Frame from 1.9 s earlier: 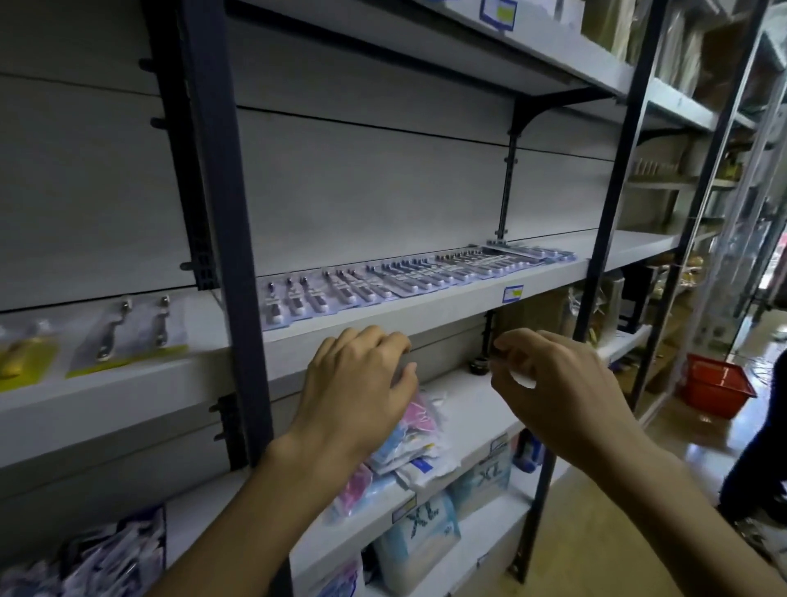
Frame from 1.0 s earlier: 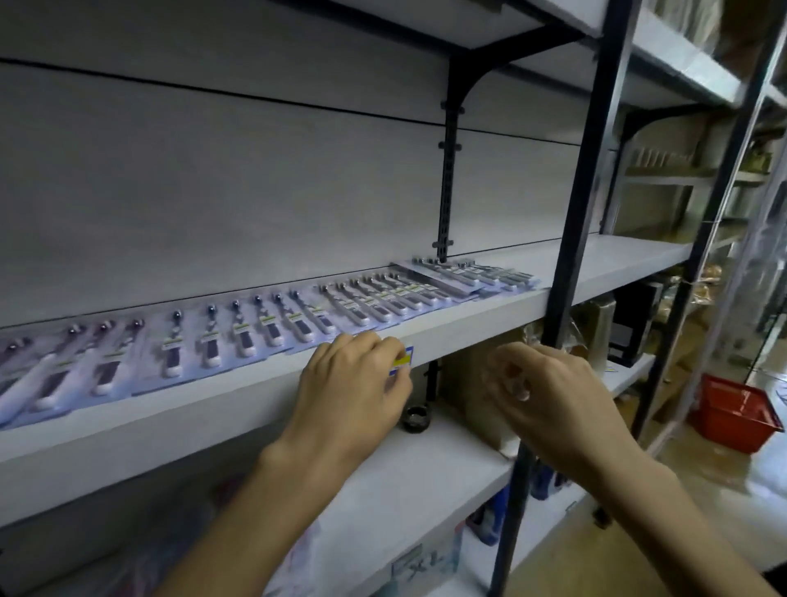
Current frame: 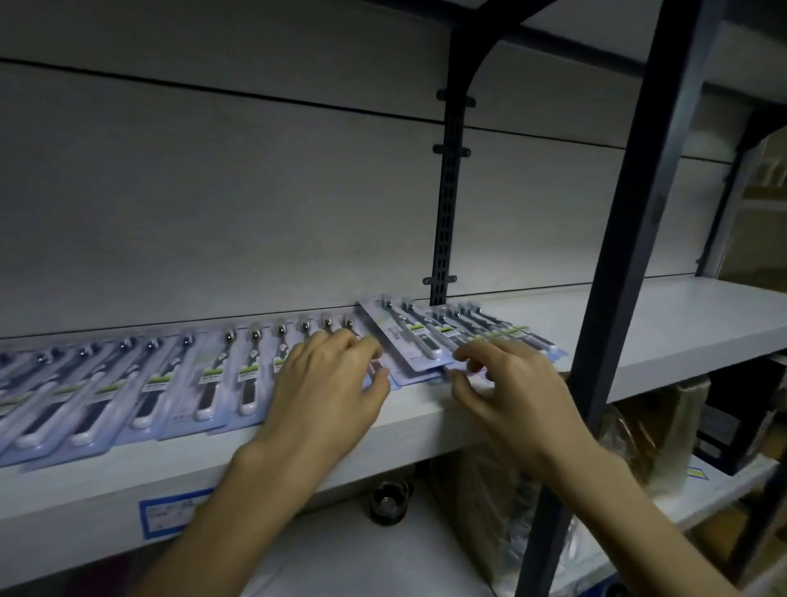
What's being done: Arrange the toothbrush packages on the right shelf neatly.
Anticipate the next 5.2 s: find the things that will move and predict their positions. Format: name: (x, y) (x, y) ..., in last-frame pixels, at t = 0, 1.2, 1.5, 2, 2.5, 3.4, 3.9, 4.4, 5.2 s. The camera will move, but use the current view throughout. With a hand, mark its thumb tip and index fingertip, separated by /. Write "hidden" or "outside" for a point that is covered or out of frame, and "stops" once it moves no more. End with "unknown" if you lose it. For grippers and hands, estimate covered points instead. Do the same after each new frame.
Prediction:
green toothbrush twin pack: hidden (405, 344) (405, 344) (405, 344) (405, 344) (382, 339) stops
green toothbrush twin pack: hidden hidden hidden hidden hidden hidden hidden (415, 340) (434, 337)
green toothbrush twin pack: (413, 332) (410, 335) (413, 336) (414, 335) (426, 334) (450, 338) (428, 340) (439, 340) (451, 340)
brown toothbrush twin pack: (330, 357) (348, 351) (340, 353) (329, 356) (310, 364) stops
brown toothbrush twin pack: hidden (289, 363) (275, 367) (265, 370) (242, 377) stops
left hand: (382, 363)/(380, 350) (382, 350)/(377, 334) (365, 350)/(362, 336) (365, 353)/(362, 355) (367, 350)/(357, 341) (429, 352)/(409, 362) (411, 346)/(401, 349) (414, 347)/(402, 349) (459, 346)/(439, 346)
right hand: (453, 375)/(451, 357) (423, 346)/(418, 325) (424, 347)/(421, 328) (424, 347)/(420, 328) (435, 343)/(429, 332) (471, 340)/(465, 333) (455, 343)/(452, 341) (455, 341)/(454, 338) (471, 339)/(467, 337)

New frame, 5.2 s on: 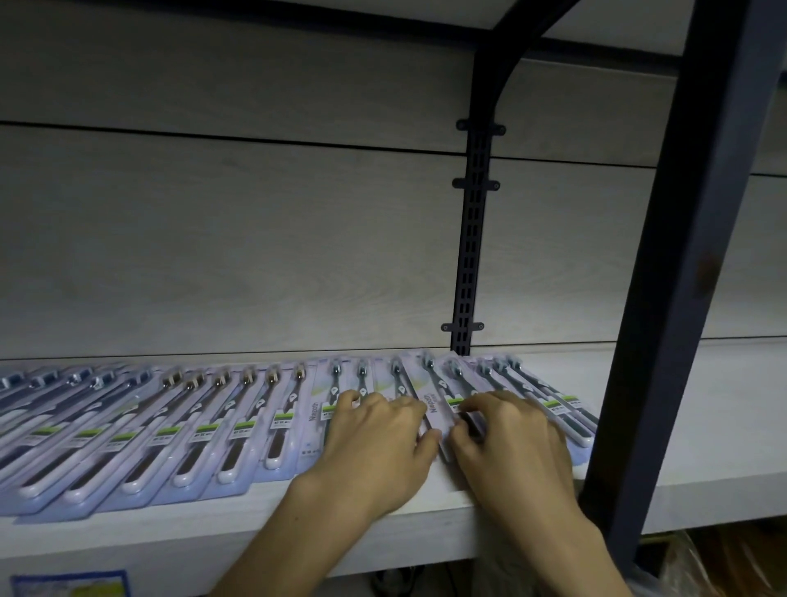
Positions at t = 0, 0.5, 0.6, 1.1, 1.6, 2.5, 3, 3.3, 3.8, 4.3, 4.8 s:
green toothbrush twin pack: (557, 405) (557, 405) (557, 405) (557, 405) (557, 405) (557, 406) (563, 412) (567, 411) (572, 412) stops
left hand: (439, 423)/(422, 416) (413, 415)/(411, 430) (410, 410)/(406, 429) (415, 397)/(418, 398) (440, 419)/(443, 420) (448, 419)/(452, 420) (451, 417)/(454, 412) (449, 420)/(452, 418) (452, 418)/(450, 416) (451, 420)/(448, 421) (452, 421)/(449, 423)
right hand: (456, 415)/(458, 410) (448, 418)/(452, 424) (445, 417)/(456, 432) (446, 422)/(448, 422) (455, 419)/(454, 422) (469, 403)/(485, 404) (473, 396)/(493, 381) (480, 386)/(520, 382) (476, 380)/(531, 365) (469, 377)/(535, 375) (471, 374)/(540, 378)

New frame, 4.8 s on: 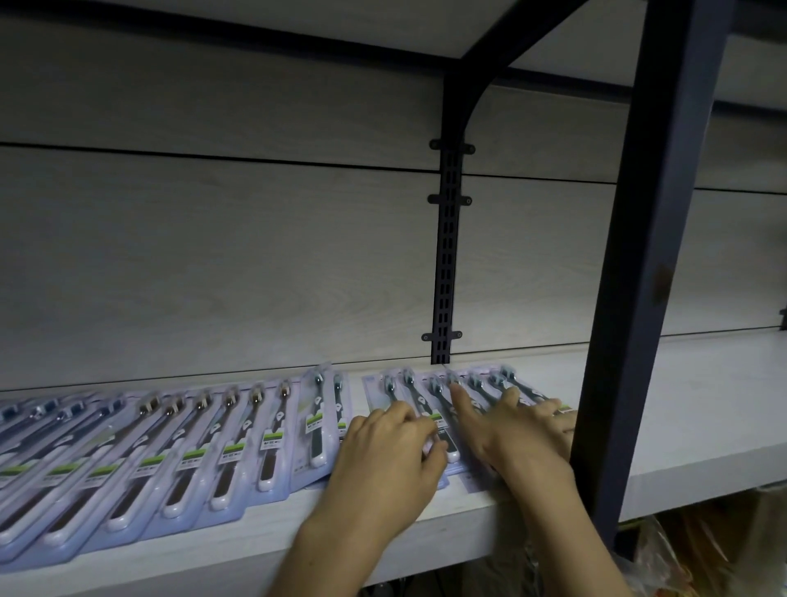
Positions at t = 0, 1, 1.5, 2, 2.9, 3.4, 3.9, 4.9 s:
green toothbrush twin pack: (322, 420) (322, 420) (322, 420) (321, 413) (314, 416) (335, 414) (366, 418) (350, 434)
green toothbrush twin pack: (403, 421) (408, 425) (414, 433) (415, 443) stops
green toothbrush twin pack: (440, 420) (445, 423) (450, 430) stops
left hand: (442, 429)/(438, 431) (443, 435)/(443, 439) (456, 440)/(453, 437) (399, 414)/(401, 397) (342, 426)/(342, 412) (346, 417)/(344, 419) (377, 421)/(381, 423) (393, 437)/(405, 417)
right hand: (456, 382)/(519, 382) (459, 406)/(475, 378) (466, 405)/(465, 400) (462, 401)/(465, 381) (421, 411)/(430, 390) (418, 410)/(431, 392) (419, 415)/(432, 397) (421, 413)/(427, 407)

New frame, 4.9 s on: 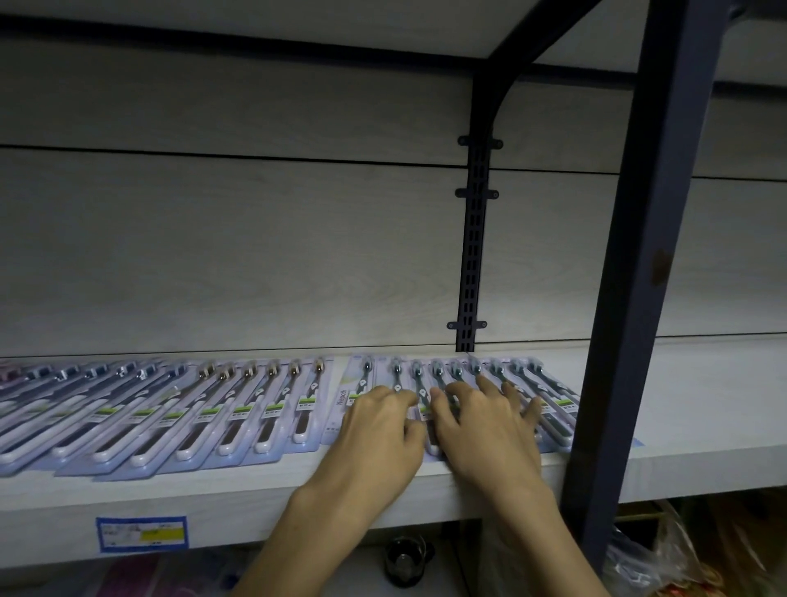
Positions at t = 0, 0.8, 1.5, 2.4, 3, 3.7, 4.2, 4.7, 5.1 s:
left hand: (410, 404)/(422, 389) (354, 392)/(359, 389) (370, 392)/(380, 399) (415, 415)/(422, 391) (416, 426)/(428, 411) (286, 437)/(301, 411) (171, 428)/(192, 402) (159, 429)/(190, 403) (162, 428)/(191, 407)
right hand: (437, 387)/(445, 385) (438, 389)/(445, 390) (436, 388)/(445, 389) (447, 405)/(448, 371) (440, 421)/(431, 385) (356, 423)/(352, 374) (233, 415)/(265, 379) (225, 422)/(260, 399) (234, 419)/(256, 391)

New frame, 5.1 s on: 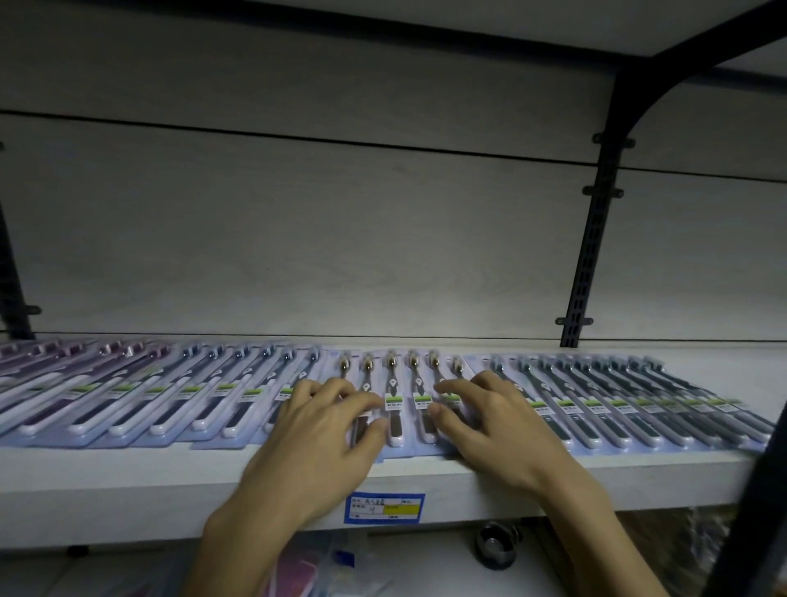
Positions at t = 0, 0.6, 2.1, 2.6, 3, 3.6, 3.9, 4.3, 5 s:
blue toothbrush twin pack: (269, 394) (269, 394) (269, 394) (269, 394) (269, 394) (287, 394) (285, 395) (270, 393) (256, 395)
blue toothbrush twin pack: (204, 391) (204, 391) (204, 391) (204, 391) (204, 391) (204, 391) (209, 391) (194, 390) (179, 393)
blue toothbrush twin pack: (139, 390) (139, 390) (139, 390) (139, 390) (139, 390) (161, 389) (167, 389) (153, 391) (131, 393)
left hand: (385, 410)/(390, 390) (389, 417)/(398, 409) (389, 416)/(404, 401) (393, 419)/(388, 393) (305, 431)/(302, 406) (141, 428)/(181, 400) (131, 423)/(172, 394) (126, 414)/(157, 386) (128, 415)/(154, 390)
right hand: (434, 404)/(432, 377) (439, 407)/(427, 403) (431, 408)/(410, 394) (438, 412)/(420, 374) (380, 415)/(373, 376) (215, 410)/(242, 385) (198, 411)/(218, 381) (183, 409)/(196, 381) (177, 421)/(214, 394)

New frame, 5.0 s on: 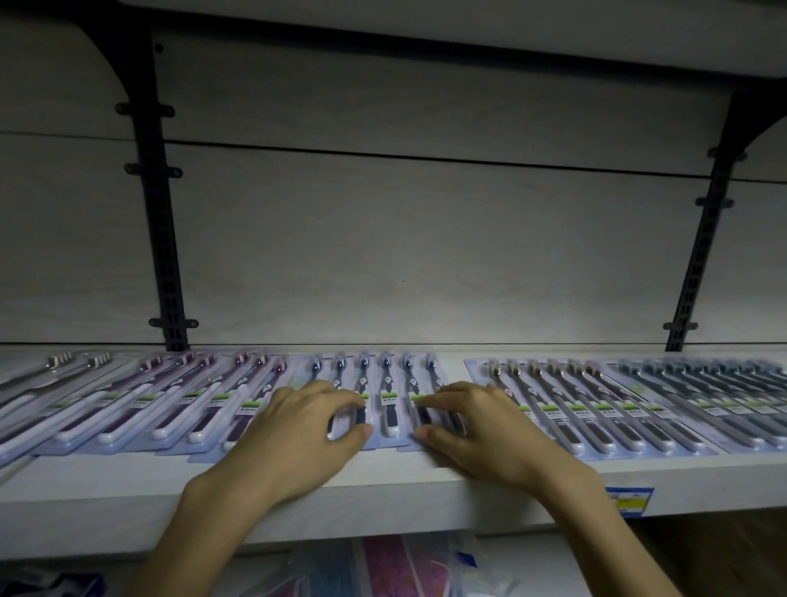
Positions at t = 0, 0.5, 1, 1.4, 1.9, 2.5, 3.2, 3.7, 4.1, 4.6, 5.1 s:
blue toothbrush twin pack: (375, 400) (381, 402) (383, 404) (385, 413) stops
purple toothbrush twin pack: (236, 401) (236, 401) (236, 401) (236, 401) (236, 401) (236, 401) (236, 401) (236, 401) (261, 401) (262, 400) (259, 409)
purple toothbrush twin pack: (187, 399) (187, 399) (187, 399) (187, 399) (187, 399) (187, 399) (187, 399) (187, 399) (47, 412) (51, 399) (57, 397)
left hand: (371, 420)/(369, 397) (378, 424)/(376, 400) (378, 414)/(387, 387) (367, 422)/(390, 404) (376, 428)/(390, 392) (368, 427)/(383, 405) (319, 440)/(319, 407) (172, 420)/(180, 405) (147, 409)/(157, 387) (134, 410)/(146, 391) (141, 414)/(158, 389)
right hand: (412, 425)/(416, 401) (413, 426)/(414, 402) (403, 409)/(384, 384) (410, 431)/(383, 397) (408, 441)/(386, 395) (405, 447)/(387, 394) (380, 436)/(369, 382) (214, 426)/(236, 390) (191, 428)/(217, 397) (176, 420)/(188, 405) (169, 423)/(189, 416)

